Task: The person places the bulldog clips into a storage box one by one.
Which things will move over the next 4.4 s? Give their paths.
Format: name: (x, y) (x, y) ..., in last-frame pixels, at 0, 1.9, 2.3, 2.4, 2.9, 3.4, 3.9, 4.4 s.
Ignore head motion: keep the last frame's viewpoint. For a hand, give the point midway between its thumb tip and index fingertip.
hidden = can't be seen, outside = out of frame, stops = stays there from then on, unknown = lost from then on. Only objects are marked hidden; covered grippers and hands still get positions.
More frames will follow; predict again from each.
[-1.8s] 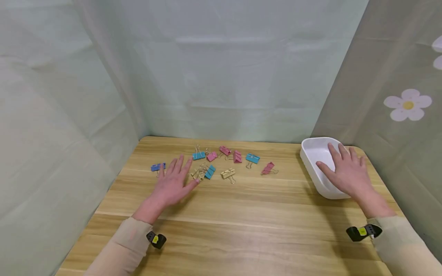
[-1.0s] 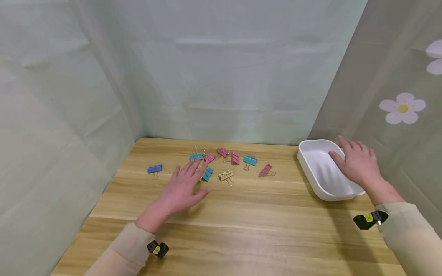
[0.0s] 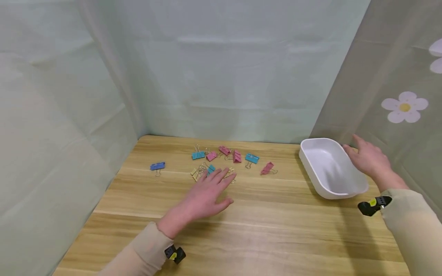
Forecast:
white plastic storage box: (332, 168) (331, 167) (330, 169) (329, 169) (325, 173) (321, 179) (317, 186) (316, 188)

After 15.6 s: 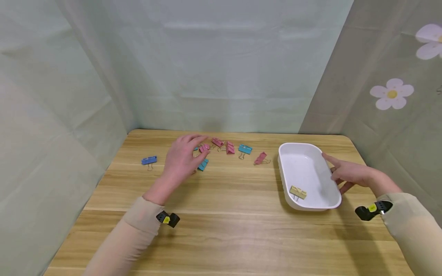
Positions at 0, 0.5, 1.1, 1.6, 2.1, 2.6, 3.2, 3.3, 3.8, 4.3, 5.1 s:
teal bulldog clip: (203, 165) (203, 165) (203, 165) (203, 165) (203, 165) (203, 165) (203, 164) (204, 163) (206, 164) (209, 159) (217, 155)
left hand: (201, 145) (188, 144) (183, 151) (185, 152) (186, 154) (187, 155) (188, 155) (188, 155) (194, 154) (200, 150) (207, 147)

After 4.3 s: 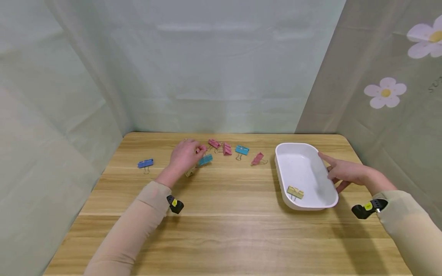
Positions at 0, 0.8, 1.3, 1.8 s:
teal bulldog clip: (206, 160) (214, 156) (216, 156) hidden
left hand: (197, 152) (204, 148) (205, 149) unknown

